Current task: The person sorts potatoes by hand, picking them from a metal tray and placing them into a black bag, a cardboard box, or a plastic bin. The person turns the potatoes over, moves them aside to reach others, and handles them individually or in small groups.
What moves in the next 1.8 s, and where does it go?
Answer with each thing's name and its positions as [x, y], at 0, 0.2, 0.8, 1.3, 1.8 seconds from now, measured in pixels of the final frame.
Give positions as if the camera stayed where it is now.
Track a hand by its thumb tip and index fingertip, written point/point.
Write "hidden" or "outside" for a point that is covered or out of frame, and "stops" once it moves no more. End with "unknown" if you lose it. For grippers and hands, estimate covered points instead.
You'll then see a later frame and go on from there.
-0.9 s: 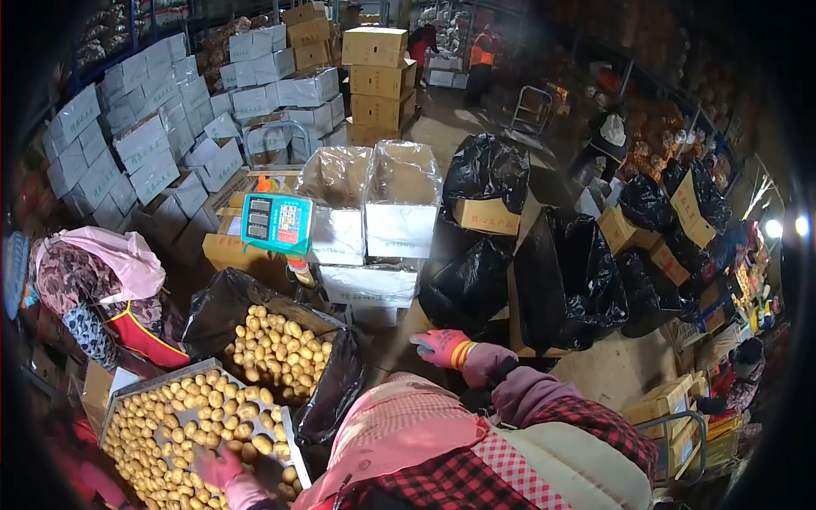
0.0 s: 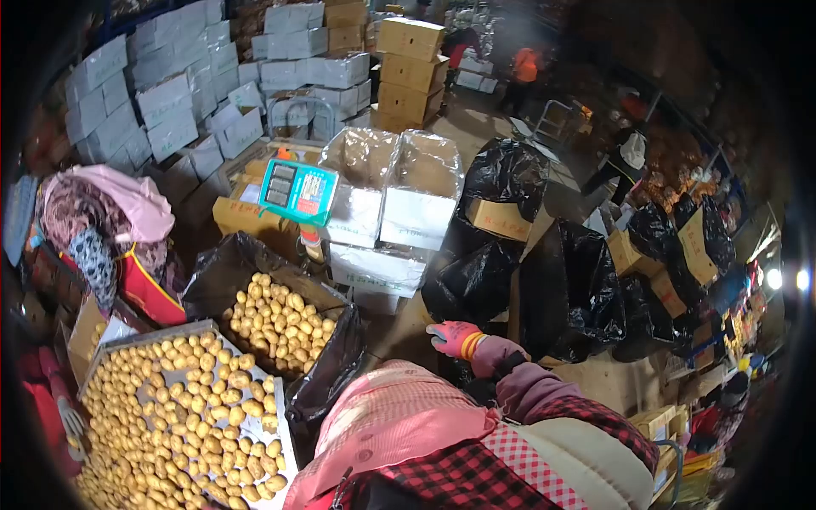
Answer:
left hand: [218, 468]/[201, 470] [241, 467]/[224, 469] [261, 484]/[240, 498] outside outside
right hand: [431, 344]/[429, 333] [417, 347]/[415, 335] [396, 347]/[388, 338] [319, 333]/[303, 328] [266, 339]/[246, 336]

